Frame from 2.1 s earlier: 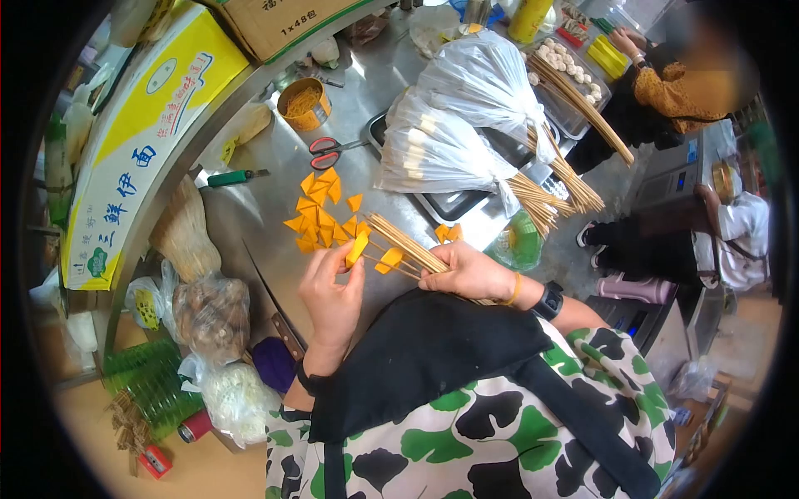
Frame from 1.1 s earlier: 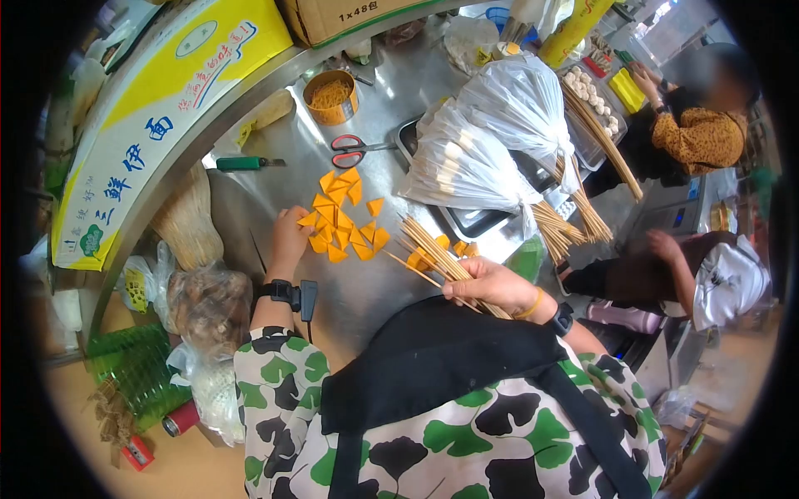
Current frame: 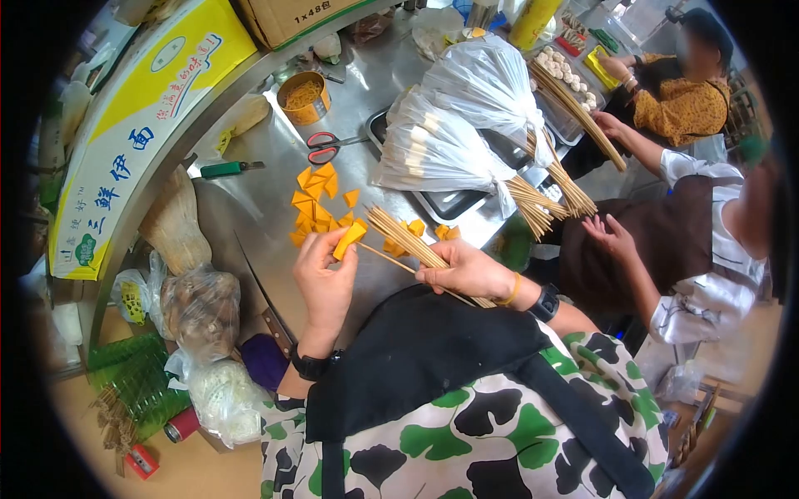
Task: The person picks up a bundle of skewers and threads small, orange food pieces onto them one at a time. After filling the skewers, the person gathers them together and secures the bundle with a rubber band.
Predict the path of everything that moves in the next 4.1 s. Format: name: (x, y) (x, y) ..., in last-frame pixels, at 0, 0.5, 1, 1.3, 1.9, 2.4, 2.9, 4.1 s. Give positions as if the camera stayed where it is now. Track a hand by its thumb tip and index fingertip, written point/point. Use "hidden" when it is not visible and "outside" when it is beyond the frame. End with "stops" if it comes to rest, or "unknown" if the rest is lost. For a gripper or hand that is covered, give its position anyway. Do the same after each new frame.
bundle of wooden skewers: (426, 254) (412, 251) (417, 241) (418, 246) (420, 260) (421, 261) (417, 255) (425, 252)
orange pumpkin piece: (350, 238) (378, 253) (378, 241) (383, 248) (395, 262) (396, 263) hidden hidden
orange pumpkin piece: hidden hidden hidden (320, 229) (338, 235) (350, 236) (377, 249) (373, 249)
left hand: (351, 245)/(346, 231) (383, 260)/(380, 245) (319, 224)/(322, 207) (328, 235)/(318, 221) (340, 245)/(337, 228) (351, 252)/(343, 231) (379, 260)/(374, 238) (306, 224)/(309, 215)
right hand: (418, 276)/(424, 281) (406, 270)/(411, 273) (413, 256)/(411, 262) (411, 266)/(415, 268) (410, 280)/(417, 281) (410, 279)/(416, 282) (407, 273)/(413, 277) (414, 269)/(416, 271)

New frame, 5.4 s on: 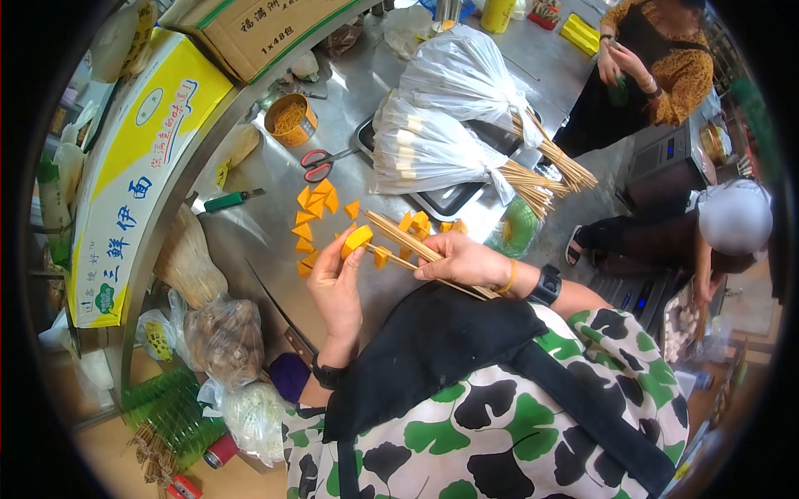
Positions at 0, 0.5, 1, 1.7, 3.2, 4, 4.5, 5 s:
orange pumpkin piece: (357, 240) (385, 233) (372, 265) (377, 260) (389, 269) (391, 268) (389, 275) (389, 276)
orange pumpkin piece: hidden hidden (331, 248) (351, 246) (376, 257) stops
orange pumpkin piece: hidden hidden hidden hidden (346, 253) (336, 234) (353, 240) (359, 245)
left hand: (360, 250)/(349, 230) (345, 248)/(336, 230) (338, 254)/(334, 242) (357, 260)/(347, 239) (348, 262)/(342, 247) (331, 243)/(324, 232) (355, 247)/(347, 232) (363, 255)/(354, 241)
right hand: (416, 276)/(426, 275) (424, 254)/(423, 251) (425, 276)/(425, 277) (416, 278)/(417, 279) (418, 273)/(412, 269) (417, 276)/(418, 277) stops

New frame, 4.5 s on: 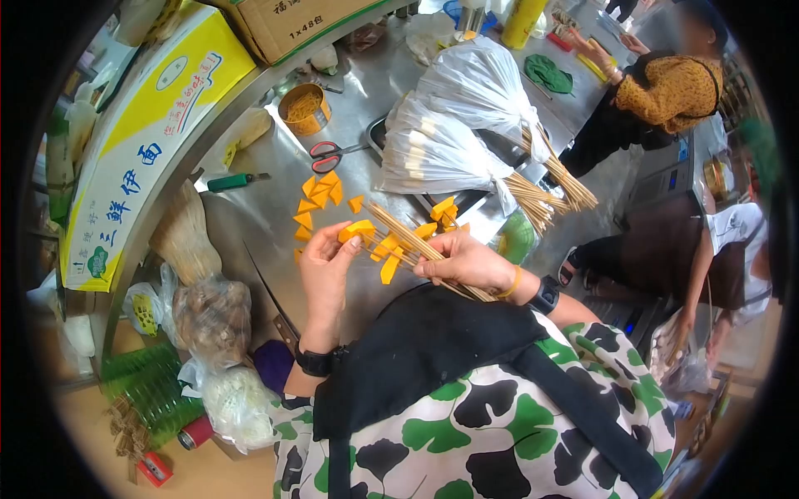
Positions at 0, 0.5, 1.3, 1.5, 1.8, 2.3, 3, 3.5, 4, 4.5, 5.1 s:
bundle of wooden skewers: (428, 253) (426, 252) (434, 239) (439, 240) (429, 250) (431, 252) (426, 256) (434, 250) (440, 242) (462, 237) (442, 245)
orange pumpkin piece: (390, 268) (389, 270) (405, 250) (407, 252) (399, 264) (404, 265) (401, 268) hidden hidden hidden hidden
orange pumpkin piece: (357, 231) (362, 236) (386, 232) (389, 234) (379, 246) (384, 247) (380, 253) hidden hidden hidden hidden
orange pumpkin piece: (356, 203) (356, 203) (358, 201) (350, 210) (339, 223) (341, 221) (349, 232) (377, 227) (389, 217) (389, 229) (395, 233)
left hand: (358, 238)/(351, 223) (366, 247)/(358, 232) (358, 210)/(357, 194) (352, 216)/(349, 200) (329, 231)/(334, 215) (327, 226)/(340, 209) (329, 223)/(364, 225) (358, 223)/(376, 218) (369, 210)/(393, 208) (345, 206)/(350, 197) (348, 250)/(346, 229)
right hand: (415, 271)/(420, 274) (417, 272)/(418, 275) (429, 248)/(428, 252) (431, 254)/(429, 253) (419, 264)/(418, 264) (419, 271)/(419, 272) (416, 278)/(418, 280) (423, 268)/(426, 269) (430, 260)/(435, 262) (447, 238)/(444, 240) (430, 256)/(421, 253)

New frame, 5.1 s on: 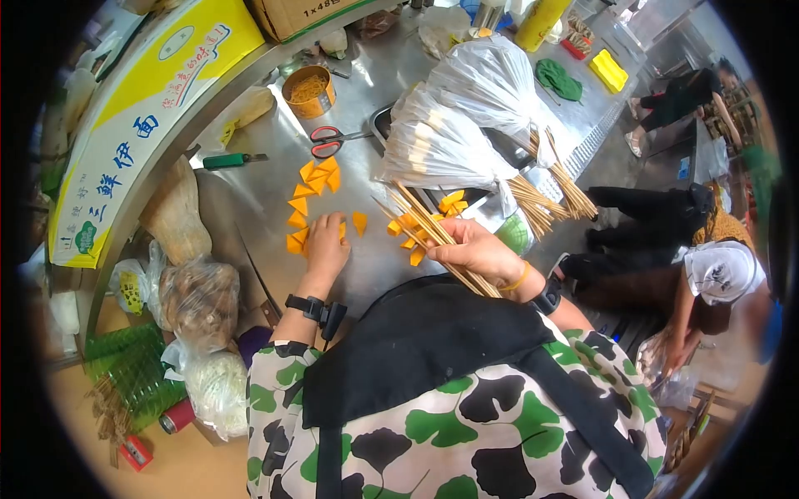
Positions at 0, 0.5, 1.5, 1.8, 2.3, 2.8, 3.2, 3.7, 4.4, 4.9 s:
bundle of wooden skewers: (443, 242) (435, 252) (432, 249) (446, 241) (432, 252) (435, 250) (433, 248) (435, 246) (428, 234) (430, 252)
orange pumpkin piece: (396, 226) (389, 243) hidden hidden hidden hidden hidden hidden hidden hidden
orange pumpkin piece: (342, 230) (337, 235) (380, 232) (385, 226) (371, 250) (375, 244) (375, 243) hidden hidden hidden
orange pumpkin piece: (360, 222) (360, 222) (360, 222) (360, 218) (335, 217) (349, 218) (355, 225) (383, 231) (378, 233) (374, 250)
left hand: (343, 239)/(343, 218) (338, 239)/(333, 236) (386, 239)/(384, 214) (365, 224)/(355, 208) (326, 226)/(327, 213) (344, 229)/(338, 211) (356, 234)/(349, 214) (384, 240)/(382, 226) (328, 175)/(334, 165) (315, 210)/(315, 200)
right hand: (430, 252)/(421, 249) (421, 270)/(425, 271) (417, 263)/(422, 264) (435, 240)/(443, 251) (418, 271)/(418, 270) (422, 270)/(423, 270) (420, 269)/(421, 268) (421, 254)/(422, 255) (426, 250)/(420, 255) (422, 262)/(415, 266)

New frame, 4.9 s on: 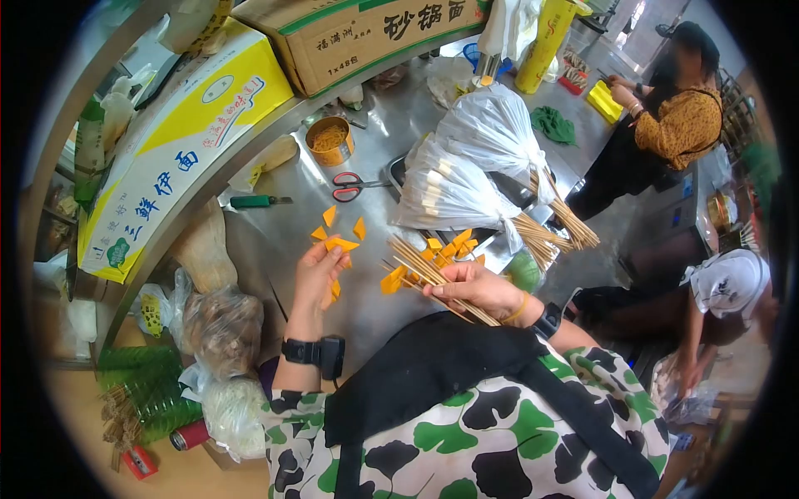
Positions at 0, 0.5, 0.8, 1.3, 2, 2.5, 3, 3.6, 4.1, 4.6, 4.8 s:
bundle of wooden skewers: (441, 282) (446, 288) (450, 285) (452, 282) (459, 280) (450, 276) (445, 283) (446, 283) (443, 278) (451, 268) (457, 269)
single wooden skewer: hidden hidden (436, 296) (437, 295) (388, 296) (252, 219) (301, 210) stops
orange pumpkin piece: (341, 245) (371, 254) (378, 255) (377, 254) (295, 266) (235, 274) (328, 244) (380, 253) (411, 269) stops
left hand: (340, 248)/(339, 240) (370, 261)/(366, 249) (378, 262)/(372, 253) (379, 257)/(380, 247) (285, 248)/(289, 246) (224, 270)/(232, 268) (327, 253)/(327, 239) (384, 263)/(376, 244) (410, 279)/(410, 259) (364, 233)/(358, 221) (366, 243)/(360, 231)
right hand: (434, 290)/(428, 295) (435, 301)/(444, 300) (432, 300)/(443, 300) (436, 295)/(444, 297) (452, 264)/(445, 282) (443, 271)/(446, 284) (432, 292)/(437, 295) (432, 294)/(436, 295) (428, 286)/(432, 289) (447, 269)/(442, 275) (444, 277)/(443, 281)

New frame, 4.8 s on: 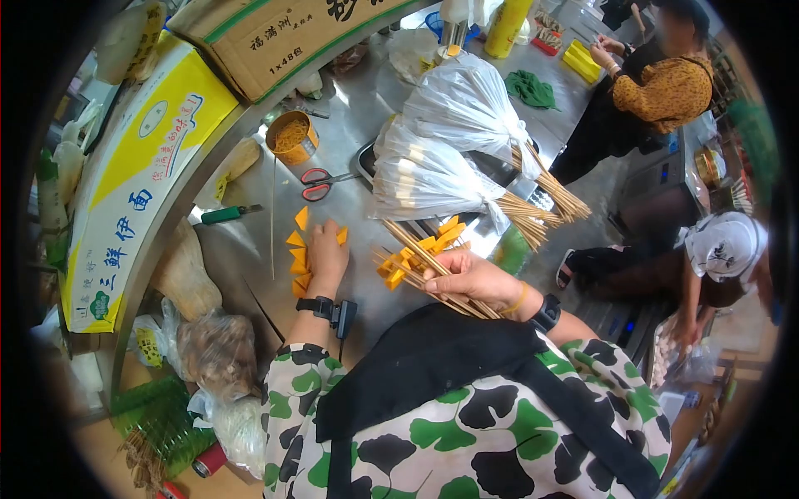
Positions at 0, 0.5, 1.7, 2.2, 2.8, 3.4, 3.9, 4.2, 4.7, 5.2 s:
bundle of wooden skewers: (441, 273) (434, 289) (433, 289) (438, 279) (429, 273) (437, 284) (442, 289) (442, 288) (432, 289) (446, 281)
orange pumpkin piece: (396, 277) (391, 294) (390, 296) (394, 281) hidden hidden hidden hidden hidden hidden
orange pumpkin piece: (342, 236) (328, 263) (362, 273) (384, 264) (372, 272) (381, 282) (387, 288) (385, 286) hidden hidden
orange pumpkin piece: (302, 218) (302, 218) (302, 218) (302, 218) (309, 219) (320, 262) (356, 270) (356, 271) (386, 289) (393, 268)
left hand: (344, 243)/(335, 232) (326, 268)/(322, 249) (363, 286)/(356, 269) (385, 279)/(380, 261) (312, 225)/(308, 212) (317, 265)/(322, 251) (356, 279)/(347, 252) (353, 279)/(348, 251) (378, 293)/(379, 270) (288, 253)/(287, 233)
right hand: (427, 284)/(427, 288) (423, 306)/(425, 306) (422, 306)/(422, 306) (422, 289)/(428, 291) (426, 292)/(426, 295) (424, 306)/(426, 305) (429, 312)/(431, 312) (427, 311)/(429, 311) (423, 311)/(425, 309) (434, 275)/(429, 279)

